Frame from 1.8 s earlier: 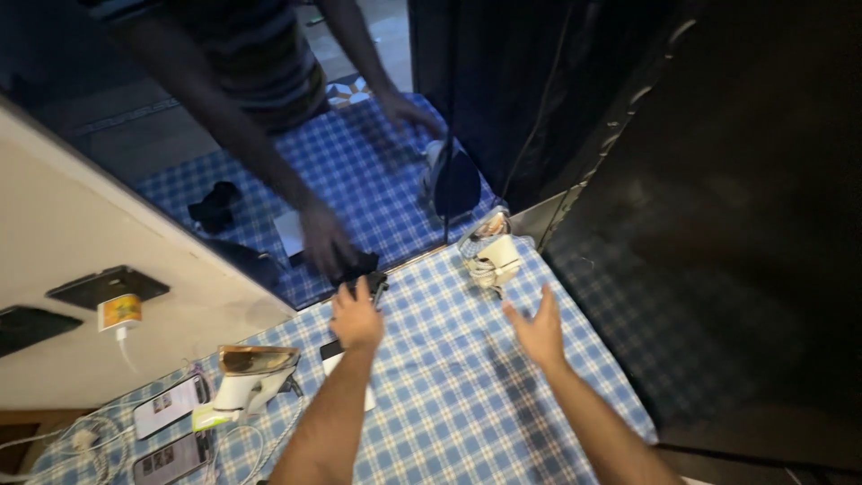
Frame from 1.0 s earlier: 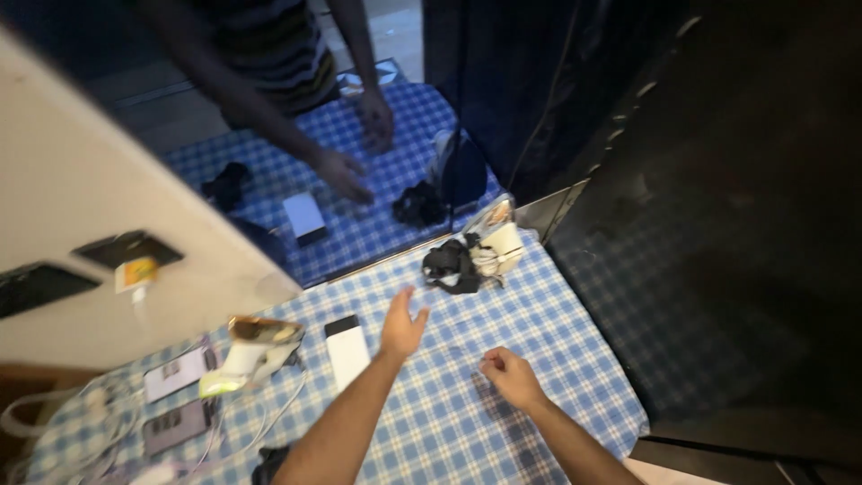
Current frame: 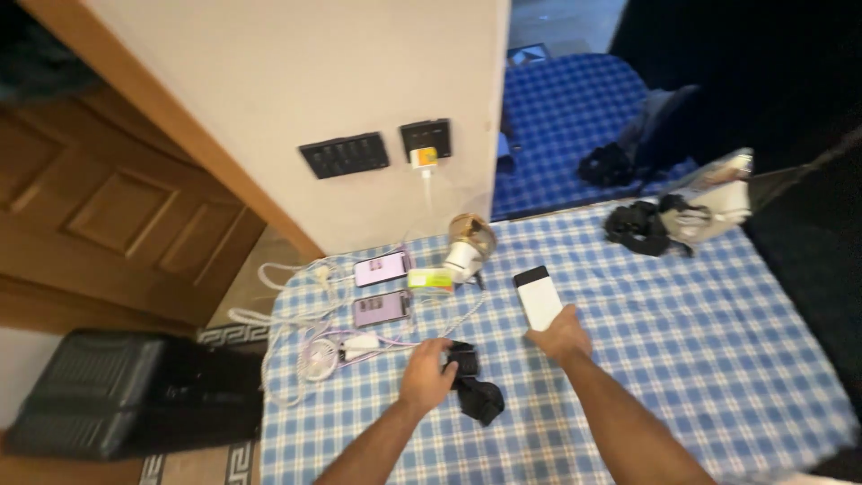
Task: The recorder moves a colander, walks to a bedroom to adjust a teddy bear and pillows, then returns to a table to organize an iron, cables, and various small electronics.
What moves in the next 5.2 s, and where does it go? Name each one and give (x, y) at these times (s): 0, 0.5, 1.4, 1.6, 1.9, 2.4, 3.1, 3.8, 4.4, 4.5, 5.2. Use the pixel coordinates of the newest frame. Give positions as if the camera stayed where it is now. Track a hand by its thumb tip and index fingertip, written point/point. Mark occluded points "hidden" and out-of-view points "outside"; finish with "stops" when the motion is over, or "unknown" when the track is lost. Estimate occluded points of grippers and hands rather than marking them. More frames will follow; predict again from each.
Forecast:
white power bank with black end: (539, 298) (599, 292) (560, 220) stops
black strap mount: (473, 384) (488, 384) (498, 376) stops
white and gold iron: (467, 248) (467, 248) (470, 245) (475, 237) (502, 225) (515, 234) (654, 315) (711, 362) stops
braided iron cord with plug: (280, 313) (280, 313) (280, 313) (280, 313) (280, 313) (280, 313) (280, 313) (566, 321) (529, 264) (536, 266) (595, 314)
lilac charging cable: (353, 342) (353, 342) (353, 342) (353, 342) (353, 342) (353, 342) (353, 342) (353, 342) (391, 325) (397, 323) (439, 304)
left hand: (456, 362)/(453, 347) (502, 368)/(485, 330) (474, 267)/(453, 261) (488, 264)/(470, 261) (521, 251)/(505, 254) (505, 284)/(511, 251) (623, 345)/(611, 295) (599, 345)/(590, 336) (532, 290)/(531, 286) (520, 295)/(515, 290) (429, 299)/(431, 295)
right hand: (527, 333)/(570, 313) (584, 300)/(580, 306) (509, 281)/(505, 284) (494, 297)/(495, 261) (510, 274)/(518, 240) (510, 270)/(515, 259) (676, 302)/(666, 300) (619, 308)/(610, 318) (578, 287)/(550, 284) (572, 278)/(566, 288) (699, 310)/(715, 315)

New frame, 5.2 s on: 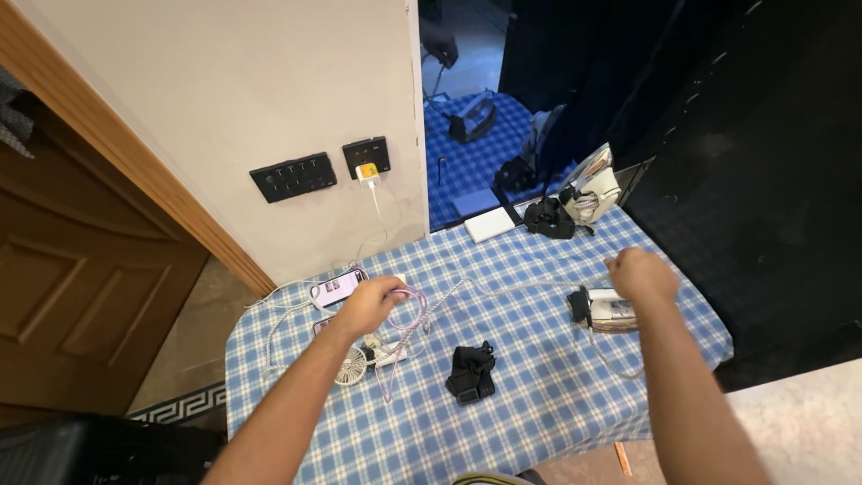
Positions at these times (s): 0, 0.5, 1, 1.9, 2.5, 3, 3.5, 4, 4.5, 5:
braided iron cord with plug: (539, 284) (443, 362) (465, 255) (654, 241) (699, 202) (695, 242) (525, 231) (571, 198) (513, 253) (556, 300)
lilac charging cable: (407, 310) (375, 311) (343, 311) (293, 319) (312, 335) stops
left hand: (402, 293)/(403, 290) (367, 298)/(371, 295) (322, 300)/(331, 291) (286, 318)/(285, 302) (480, 335)/(476, 325) (428, 346)/(429, 342) (518, 222)/(515, 216) (437, 262)/(429, 269) (488, 280)/(479, 293) (456, 332)/(457, 314)
right hand: (610, 259)/(622, 262) (412, 330)/(392, 300) (508, 223)/(514, 240) (729, 174)/(721, 184) outside/(854, 143) outside (528, 226)/(528, 201) (699, 168)/(683, 187) (536, 246)/(535, 243) (564, 267)/(574, 264)

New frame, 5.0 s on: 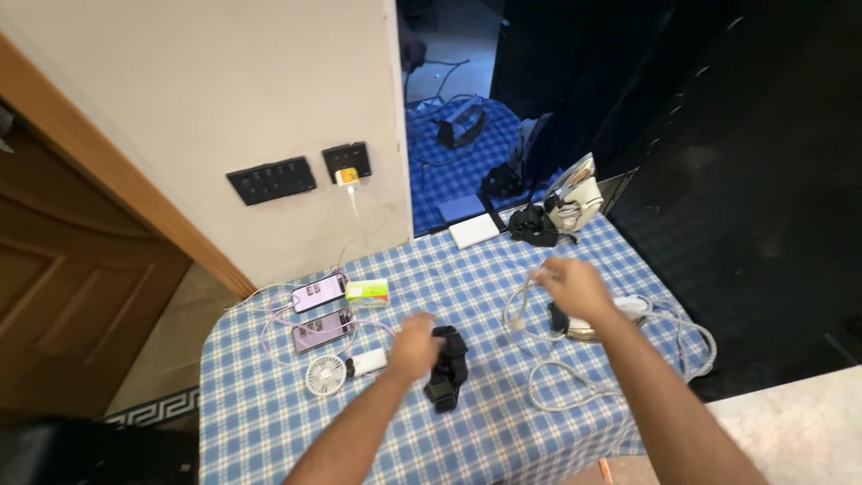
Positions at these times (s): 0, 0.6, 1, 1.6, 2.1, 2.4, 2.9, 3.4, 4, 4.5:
braided iron cord with plug: (532, 303) (526, 351) (506, 300) (506, 300) (501, 300) (507, 308) (514, 309) (532, 325) (547, 290) (543, 321)
green and white tissue pack: (366, 291) (356, 288) (321, 327) (331, 297) (322, 286) (335, 283) stops
left hand: (431, 334)/(433, 316) (346, 299)/(335, 289) (314, 334)/(298, 349) (322, 306)/(315, 324) (330, 305)/(299, 288) (349, 302)/(325, 281) (462, 364)/(463, 334) (492, 332)/(492, 309) (565, 264)/(565, 252) (520, 368)/(499, 374)
right hand: (535, 271)/(546, 268) (463, 282)/(472, 278) (367, 317)/(377, 293) (349, 304)/(367, 294) (386, 312)/(395, 302) (450, 317)/(451, 309) (522, 368)/(521, 362) (579, 359)/(581, 350) (548, 313)/(524, 313) (544, 303)/(561, 318)

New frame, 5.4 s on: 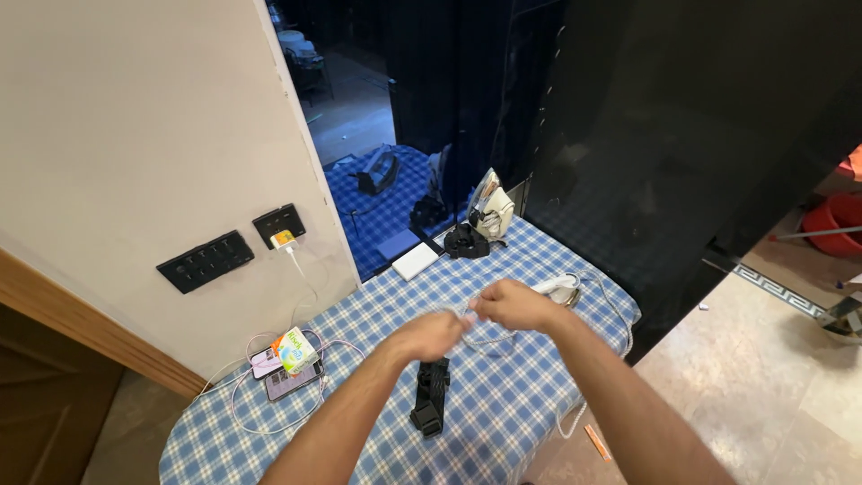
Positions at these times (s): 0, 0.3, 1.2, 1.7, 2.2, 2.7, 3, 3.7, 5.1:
braided iron cord with plug: (471, 321) (434, 287) (467, 303) (449, 345) (449, 316) (418, 292) (452, 362) (483, 293) (441, 254)
left hand: (473, 314)/(461, 344) (410, 257)/(442, 261) (456, 279)/(478, 284) (464, 300)/(477, 340) (468, 312)/(448, 350) (391, 267)/(426, 258) (476, 323)/(490, 372) (462, 268)/(496, 263) (413, 237)/(430, 228)
right hand: (471, 311)/(486, 327) (459, 309)/(457, 331) (492, 285)/(488, 305) (474, 333)/(487, 351) (460, 301)/(474, 319) (465, 337)/(468, 364) (478, 340)/(492, 349) (525, 334)/(526, 350) (550, 295)/(547, 300)

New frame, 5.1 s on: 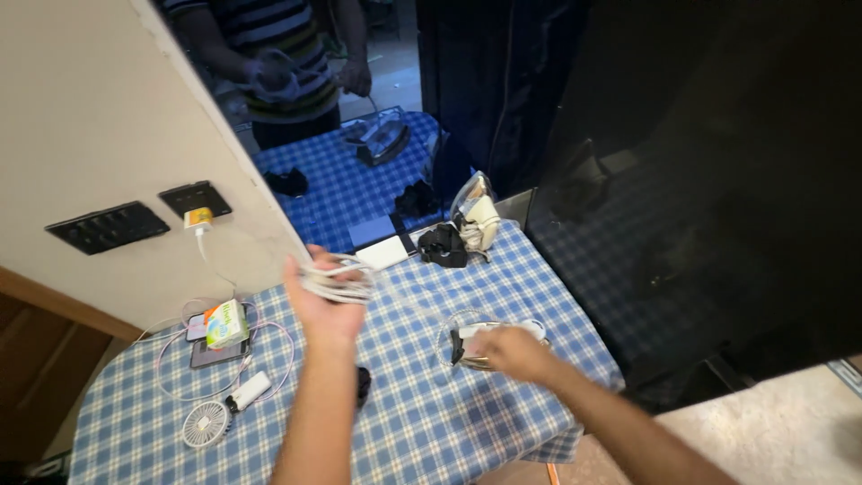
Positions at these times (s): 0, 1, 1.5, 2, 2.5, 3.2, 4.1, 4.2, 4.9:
braided iron cord with plug: (337, 279) (257, 367) (308, 352) (351, 411) (400, 373) (407, 371) (439, 404) (446, 402) (494, 383)
left hand: (291, 259)/(312, 251) (276, 340)/(284, 371) (299, 304)/(322, 326) (385, 404)/(362, 438) (411, 353)/(424, 383) (393, 357)/(415, 350) (434, 385)/(432, 382) (433, 390)/(442, 394) (460, 378)/(456, 382)
right hand: (475, 352)/(475, 353) (333, 309)/(341, 315) (326, 422)/(331, 419) (379, 384)/(377, 375) (397, 366)/(410, 344) (405, 396)/(400, 348) (443, 382)/(443, 360) (454, 385)/(473, 358) (509, 378)/(520, 371)

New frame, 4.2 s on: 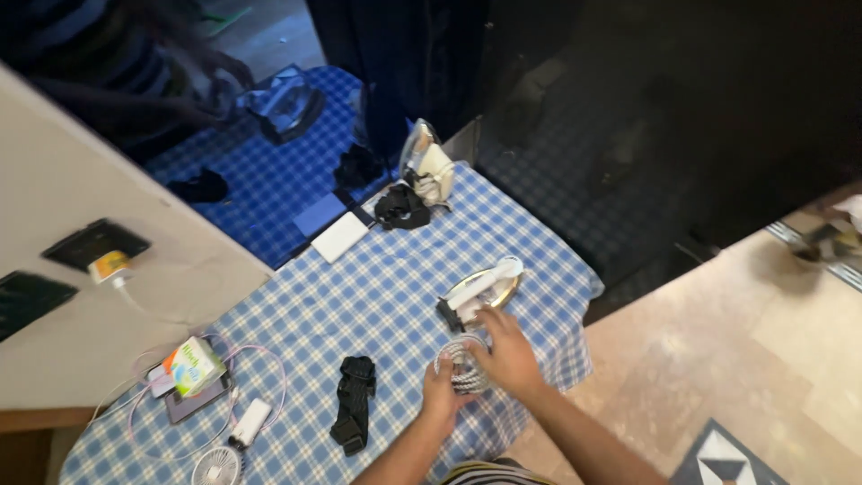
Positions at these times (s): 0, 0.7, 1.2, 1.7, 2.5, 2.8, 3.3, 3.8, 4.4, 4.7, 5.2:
white and gold iron: (482, 294) (482, 294) (487, 290) (485, 289) (478, 285) (473, 283) (472, 283) (470, 287) (470, 284) (457, 262) (401, 220)
braided iron cord with plug: (463, 365) (500, 330) (486, 319) (486, 314) (481, 299) (479, 298) (474, 295) (474, 297) (484, 285) (473, 284) (426, 244)
left hand: (446, 358)/(453, 358) (467, 337)/(463, 342) (473, 302)/(468, 292) (479, 279)/(476, 264) (472, 278)/(468, 263) (478, 281)/(467, 261) (481, 284)/(460, 256) (476, 291)/(449, 273) (479, 262)/(456, 262) (462, 263)/(444, 259) (416, 243)/(395, 243)
right hand: (469, 348)/(478, 317) (513, 322)/(519, 311) (494, 297)/(499, 292) (497, 278)/(495, 282) (491, 283)/(498, 277) (493, 272)/(498, 270) (490, 273)/(492, 270) (482, 275)/(483, 277) (468, 306)/(488, 299) (453, 306)/(478, 282) (418, 266)/(436, 230)

